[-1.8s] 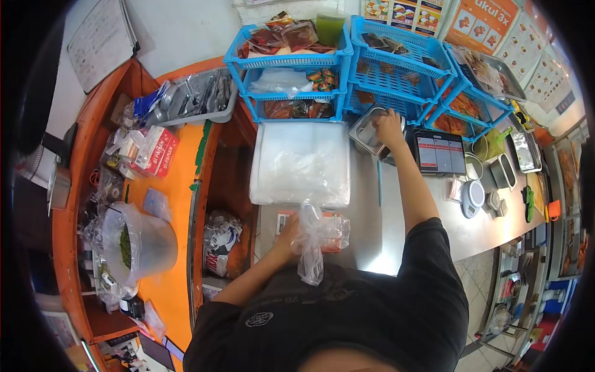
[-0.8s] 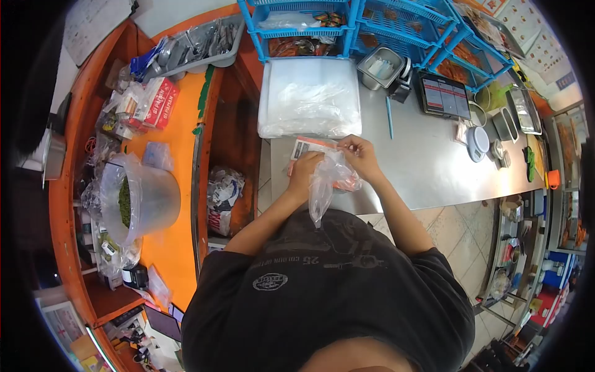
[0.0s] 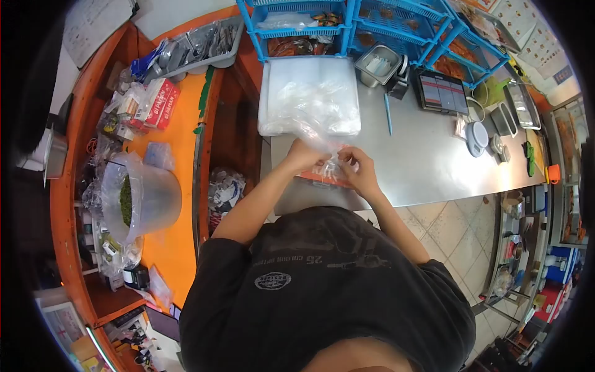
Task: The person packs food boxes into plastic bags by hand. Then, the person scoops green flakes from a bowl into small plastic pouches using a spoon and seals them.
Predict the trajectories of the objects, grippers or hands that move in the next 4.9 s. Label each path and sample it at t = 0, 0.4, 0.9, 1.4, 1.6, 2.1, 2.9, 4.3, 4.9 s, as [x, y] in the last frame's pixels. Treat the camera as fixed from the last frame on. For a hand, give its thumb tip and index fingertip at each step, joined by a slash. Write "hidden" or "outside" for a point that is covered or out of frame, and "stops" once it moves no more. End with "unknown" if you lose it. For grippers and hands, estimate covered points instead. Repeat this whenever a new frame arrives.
orange food box in clear plastic bag: [327, 168] [335, 171] [338, 171] [338, 172] [338, 172] [339, 172] [310, 168] hidden hidden
clear plastic tub of green flakes: [142, 198] [142, 198] [142, 198] [142, 198] [142, 198] [142, 198] [142, 198] [141, 193] [113, 250]
small clear zip pouch: hidden hidden hidden hidden hidden hidden hidden [151, 253] [105, 273]
left hand: [331, 157]/[329, 147] [334, 163]/[334, 158] [333, 163]/[336, 158] [332, 167]/[333, 157] [335, 167]/[337, 154] [339, 183]/[339, 175] [181, 212]/[193, 205] [152, 255]/[153, 253] [105, 276]/[108, 275]
right hand: [341, 166]/[340, 153] [340, 177]/[339, 170] [339, 170]/[337, 174] [339, 167]/[340, 167] [346, 162]/[346, 161] [355, 169]/[353, 165] [308, 157]/[308, 148] [139, 156]/[138, 154] [101, 245]/[96, 240]

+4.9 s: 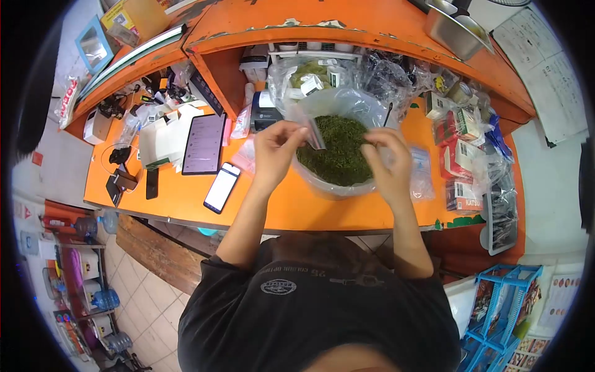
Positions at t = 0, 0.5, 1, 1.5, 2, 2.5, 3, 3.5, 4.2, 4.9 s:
black long-handled spoon: [387, 119] [387, 119] [387, 119] [387, 119] [383, 129] [378, 138] [377, 131] [378, 147] [373, 135] [354, 149]
small clear zip pouch: [308, 128] [319, 126] [324, 120] [315, 107] [282, 97] [260, 100] [260, 104] [265, 107] [265, 109] [271, 113]
left hand: [304, 130]/[303, 132] [320, 133]/[313, 138] [318, 128]/[303, 123] [326, 127]/[314, 99] [295, 103]/[281, 84] [271, 102]/[265, 90] [271, 110]/[263, 94] [275, 110]/[268, 96] [274, 112]/[267, 99] [283, 123]/[270, 101]
right hand: [366, 148]/[372, 135] [323, 136]/[325, 137] [334, 124]/[340, 127] [322, 112]/[325, 111] [372, 124]/[371, 122] [387, 126]/[389, 127] [392, 129]/[391, 129] [380, 143]/[380, 144] [383, 141]/[380, 137] [339, 154]/[338, 154]

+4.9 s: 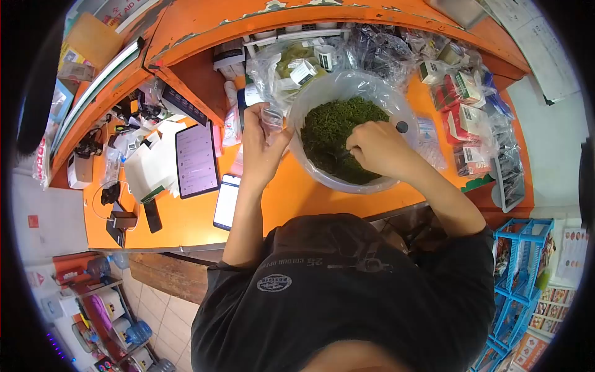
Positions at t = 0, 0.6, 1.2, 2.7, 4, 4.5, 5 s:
black long-handled spoon: [372, 141] [383, 132] [397, 114] [421, 139] stops
small clear zip pouch: [272, 119] [316, 104] [344, 127] [354, 127] [253, 212] stops
small clear zip pouch: hidden hidden hidden hidden [249, 146] [239, 122] [337, 101]
left hand: [289, 129]/[267, 105] [331, 119]/[321, 87] [362, 127]/[360, 106] [345, 111]/[345, 108] [250, 156]/[249, 156] [248, 129]/[248, 126] [305, 97]/[305, 92]
right hand: [358, 150]/[356, 149] [389, 133]/[386, 129] [400, 118]/[406, 118] [370, 116]/[368, 113] [377, 120]/[378, 121] [378, 121]/[376, 120] [360, 121]/[356, 123]

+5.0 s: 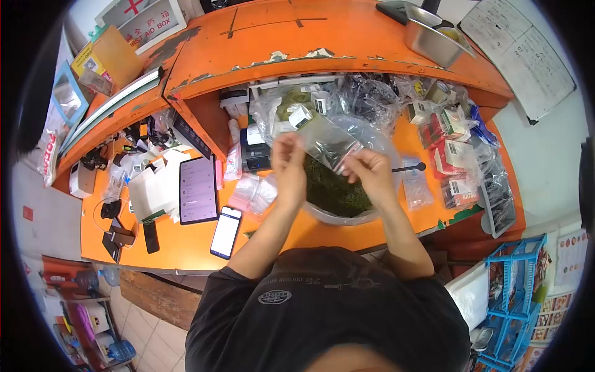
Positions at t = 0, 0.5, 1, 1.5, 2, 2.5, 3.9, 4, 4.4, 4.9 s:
black long-handled spoon: [402, 169] [402, 169] [402, 169] [402, 169] [402, 169] [373, 165] [372, 157] [377, 151] [371, 155] [388, 167]
small clear zip pouch: [326, 143] [336, 173] [328, 162] [331, 164] [315, 151] [273, 145] [315, 141] [325, 150] [331, 164] [328, 155]
left hand: [300, 139]/[300, 134] [334, 169]/[333, 178] [321, 176]/[310, 172] [336, 179]/[325, 146] [328, 161]/[311, 140] [290, 148]/[272, 137] [328, 155]/[319, 130] [335, 163]/[330, 141] [342, 165]/[342, 148] [337, 168]/[332, 143]
right hand: [346, 160]/[342, 162] [339, 176]/[339, 180] [341, 167]/[346, 170] [340, 163]/[342, 158] [358, 160]/[359, 156] [372, 170]/[372, 167] [378, 162]/[371, 160] [386, 154]/[380, 151] [370, 157]/[368, 153] [383, 165]/[381, 161]

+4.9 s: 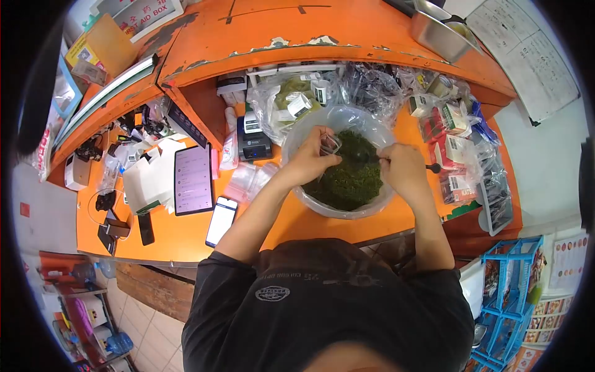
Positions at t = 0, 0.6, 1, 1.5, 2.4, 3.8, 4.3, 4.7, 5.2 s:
black long-handled spoon: [390, 161] [399, 165] [399, 165] [399, 165] [399, 165] [399, 165] [399, 165] [399, 165] [381, 168]
small clear zip pouch: [329, 147] [340, 148] [338, 152] [321, 157] [276, 214] stops
small clear zip pouch: hidden hidden hidden hidden [233, 155] [340, 153] [340, 151] [335, 146] [295, 136]
left hand: [338, 160]/[332, 134] [331, 154]/[337, 120] [333, 144]/[334, 140] [315, 144]/[315, 144] [247, 155]/[249, 162] [331, 161]/[322, 151] [343, 168]/[331, 138] [340, 160]/[328, 134] [311, 142]/[289, 121]
right hand: [385, 158]/[383, 154] [354, 151]/[351, 149] [345, 147]/[345, 142] [336, 151]/[337, 154] [354, 157]/[354, 152] [350, 152]/[355, 155] [354, 149]/[357, 145] [349, 156]/[347, 150] [377, 169]/[375, 167]

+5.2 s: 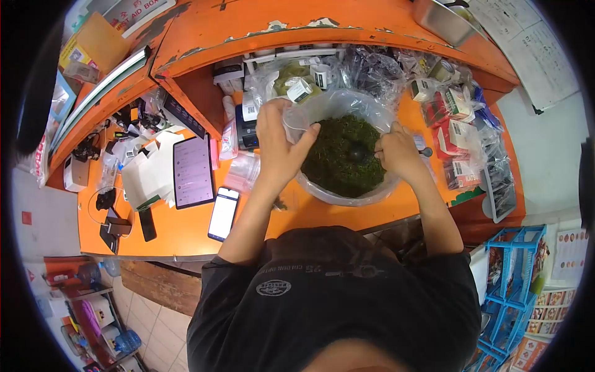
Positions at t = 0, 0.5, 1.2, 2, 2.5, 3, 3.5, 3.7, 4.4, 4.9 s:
black long-handled spoon: [386, 153] [380, 154] [364, 162] [382, 137] [391, 150] [412, 154] stops
small clear zip pouch: [297, 122] [295, 125] [304, 121] [337, 147] [341, 134] [350, 136] [343, 149] [346, 148] [264, 224] [264, 224]
left hand: [314, 128]/[290, 106] [313, 131]/[290, 108] [323, 130]/[306, 104] [354, 146]/[349, 125] [351, 148]/[341, 122] [344, 151]/[354, 110] [338, 130]/[339, 127] [342, 134]/[342, 132] [260, 166]/[260, 168] [269, 172]/[267, 168]
right hand: [382, 154]/[380, 152] [364, 161]/[359, 160] [367, 164]/[364, 162] [380, 138]/[379, 134] [387, 146]/[386, 141] [361, 140]/[359, 137] [361, 134]/[359, 131] [350, 137]/[351, 134] [375, 134]/[375, 137] [373, 132]/[372, 133]

